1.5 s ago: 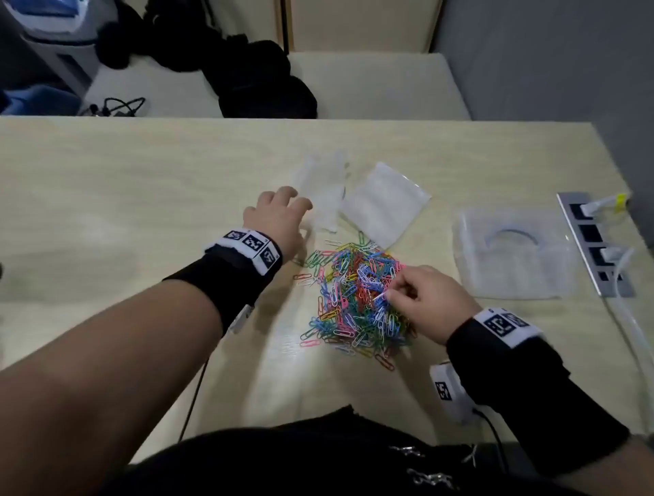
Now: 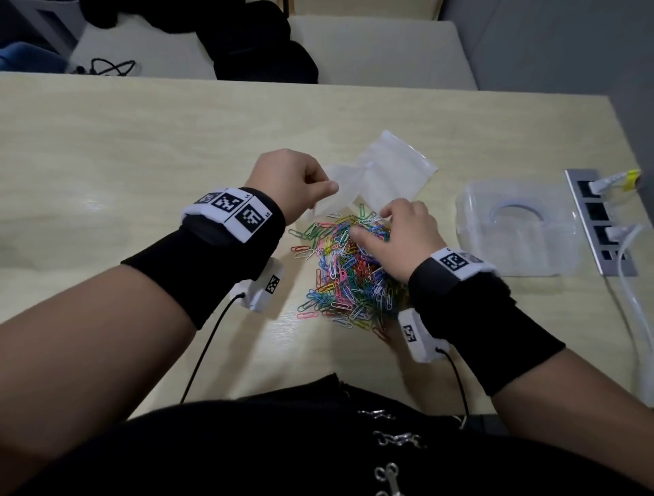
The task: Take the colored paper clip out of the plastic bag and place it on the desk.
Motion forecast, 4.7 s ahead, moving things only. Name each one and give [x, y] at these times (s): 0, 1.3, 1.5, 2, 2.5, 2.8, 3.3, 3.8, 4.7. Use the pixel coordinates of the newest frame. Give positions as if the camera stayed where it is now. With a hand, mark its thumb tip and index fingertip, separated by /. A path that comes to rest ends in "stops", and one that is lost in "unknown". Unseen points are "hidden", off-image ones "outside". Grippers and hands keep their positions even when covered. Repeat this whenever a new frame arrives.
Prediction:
translucent plastic zip bag: [337, 190] [360, 211] [354, 232] [354, 242] [355, 245] [356, 244] [358, 239] [351, 219] [356, 227]
bunch of colored paper clips: [349, 271] [395, 232] [393, 229] [382, 237] [378, 225] [381, 211] [363, 281] stops
left hand: [337, 181]/[324, 192] [358, 208]/[356, 218] [362, 214]/[363, 221] [369, 214]/[365, 224] [369, 214]/[366, 222] [372, 214]/[369, 223] [365, 216]/[366, 222] [348, 203]/[350, 216] [358, 212]/[359, 221]
right hand: [350, 228]/[382, 215] [385, 219]/[390, 214] [376, 215]/[377, 211] [366, 219]/[362, 221] [376, 234]/[375, 230] [374, 226]/[381, 227] [381, 209]/[385, 193] [387, 218]/[393, 211] [381, 219]/[382, 214]

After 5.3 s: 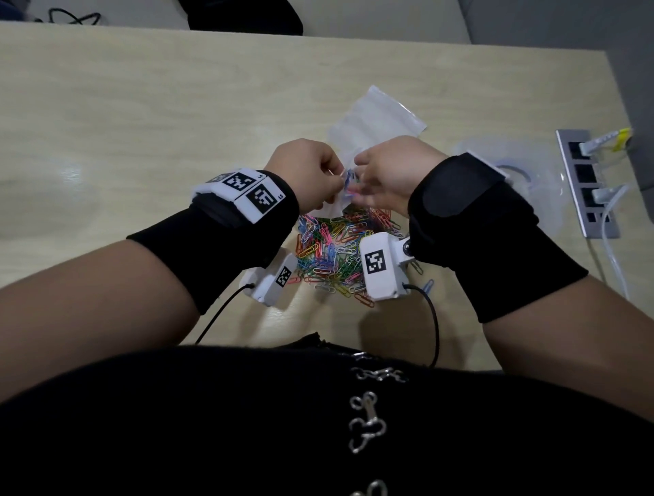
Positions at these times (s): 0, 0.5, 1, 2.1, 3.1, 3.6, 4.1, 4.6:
translucent plastic zip bag: [335, 202] [331, 183] [332, 187] [330, 213] [323, 205] [282, 151] [319, 172] [327, 199]
bunch of colored paper clips: [337, 245] [343, 238] [338, 243] [336, 245] [335, 249] [327, 235] [338, 235] [338, 244]
left hand: [339, 177]/[343, 180] [322, 168]/[331, 171] [323, 179]/[332, 184] [344, 185]/[344, 188] [333, 175]/[342, 179] [272, 101]/[277, 108] [316, 158]/[316, 163] [332, 171]/[337, 171]
right hand: [358, 175]/[354, 167] [367, 249]/[407, 221] [352, 235]/[377, 211] [345, 186]/[352, 184] [347, 172]/[346, 164] [335, 236]/[337, 189] [360, 199]/[364, 190] [335, 182]/[342, 176]

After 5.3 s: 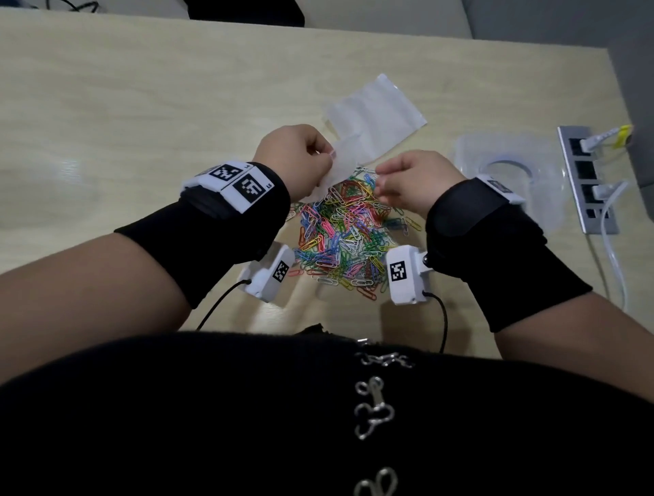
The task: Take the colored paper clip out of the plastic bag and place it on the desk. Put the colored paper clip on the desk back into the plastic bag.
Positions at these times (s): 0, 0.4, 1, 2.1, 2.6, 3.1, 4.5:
translucent plastic zip bag: [337, 167] [332, 166] [333, 165] [335, 193] [320, 175] [291, 146] [317, 160]
bunch of colored paper clips: [345, 232] [345, 232] [337, 232] [334, 239] [336, 227] stops
left hand: [329, 151]/[335, 155] [323, 147]/[327, 153] [322, 152]/[325, 159] [337, 171]/[345, 168] [314, 154]/[325, 156] [283, 104]/[290, 113] [308, 144]/[311, 148]
right hand: [382, 189]/[372, 179] [382, 214]/[407, 200] [360, 211]/[366, 196] [348, 179]/[345, 174] [358, 246]/[383, 218] [393, 219]/[407, 203] [393, 211]/[396, 198]

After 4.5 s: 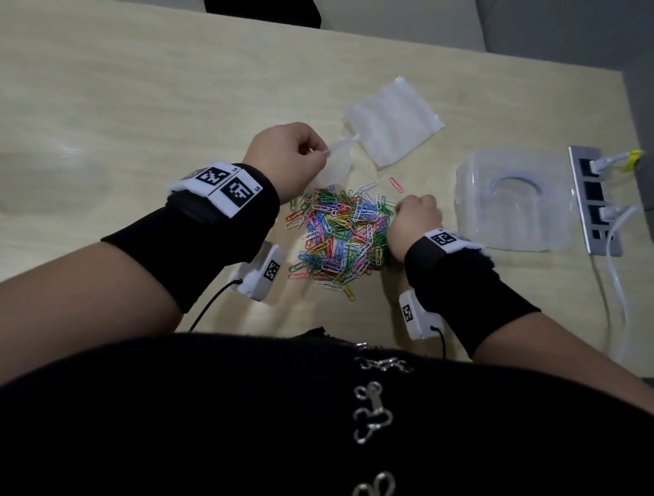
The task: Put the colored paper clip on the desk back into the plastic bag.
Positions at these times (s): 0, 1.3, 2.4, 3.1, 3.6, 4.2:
translucent plastic zip bag: [333, 166] [342, 189] [337, 194] [345, 171] [358, 187] [346, 187]
left hand: [325, 149]/[327, 153] [344, 170]/[351, 165] [343, 168]/[354, 164] [336, 157]/[346, 155] [346, 180]/[357, 178] [327, 179]/[343, 180]
right hand: [402, 220]/[405, 207] [364, 181]/[358, 173] [363, 170]/[349, 168] [425, 205]/[414, 193] [454, 260]/[458, 244] [360, 261]/[397, 232]

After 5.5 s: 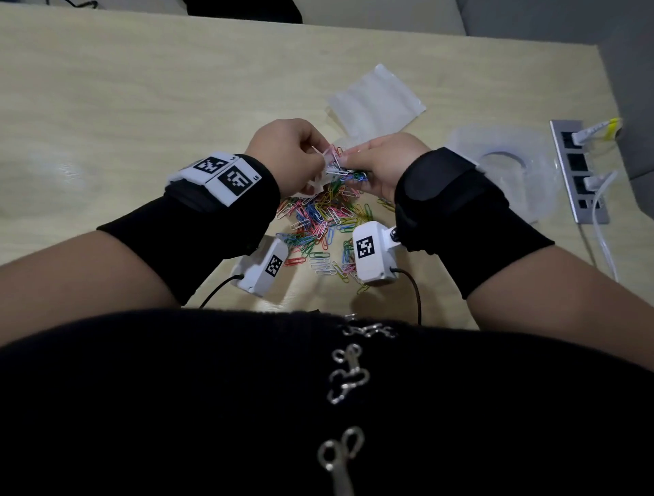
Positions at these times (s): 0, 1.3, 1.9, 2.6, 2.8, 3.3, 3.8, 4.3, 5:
translucent plastic zip bag: [323, 176] [303, 160] [285, 149] [318, 161] [320, 162] [310, 173] [273, 138] [289, 140] [317, 157]
bunch of colored paper clips: [327, 215] [329, 218] [317, 209] [319, 212] [317, 215] [317, 220] [316, 205] [299, 217] [324, 212]
left hand: [317, 162]/[332, 156] [288, 135]/[304, 133] [264, 126]/[279, 125] [302, 159]/[316, 153] [307, 159]/[319, 153] [308, 152]/[318, 150] [262, 95]/[268, 103] [276, 122]/[284, 122] [308, 156]/[314, 147]
right hand: [338, 166]/[343, 159] [348, 238]/[382, 210] [323, 229]/[354, 178] [347, 192]/[351, 187] [336, 164]/[341, 155] [326, 154]/[314, 148] [400, 185]/[407, 177] [299, 222]/[311, 179] [343, 173]/[346, 166]

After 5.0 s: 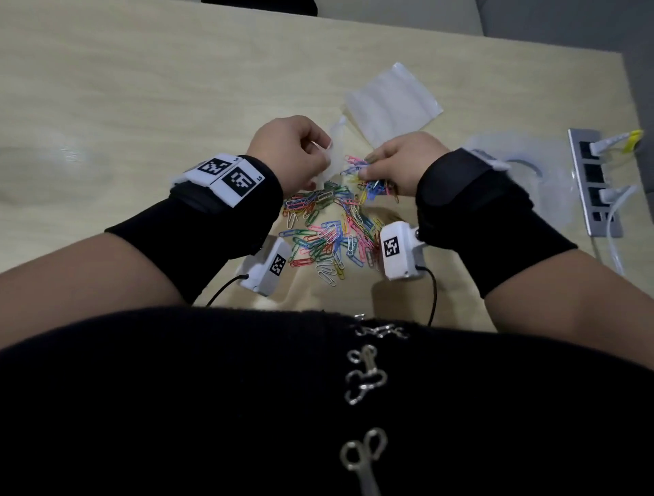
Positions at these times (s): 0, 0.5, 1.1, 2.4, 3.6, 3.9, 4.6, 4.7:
translucent plastic zip bag: [332, 159] [348, 167] [342, 175] [277, 130] [273, 124] [256, 121] [280, 135] [292, 143]
bunch of colored paper clips: [337, 215] [340, 226] [333, 228] [322, 223] [324, 226] [313, 232] [309, 243] [312, 244]
left hand: [323, 157]/[331, 147] [339, 170]/[349, 161] [340, 157]/[348, 154] [266, 87]/[273, 92] [258, 84]/[267, 88] [231, 74]/[243, 77] [264, 100]/[277, 102] [276, 111]/[291, 111]
right hand: [357, 175]/[361, 168] [355, 165]/[362, 167] [360, 149]/[352, 148] [339, 166]/[333, 160] [345, 198]/[371, 174] [295, 168]/[304, 149] [332, 257]/[318, 230] [337, 238]/[322, 224]

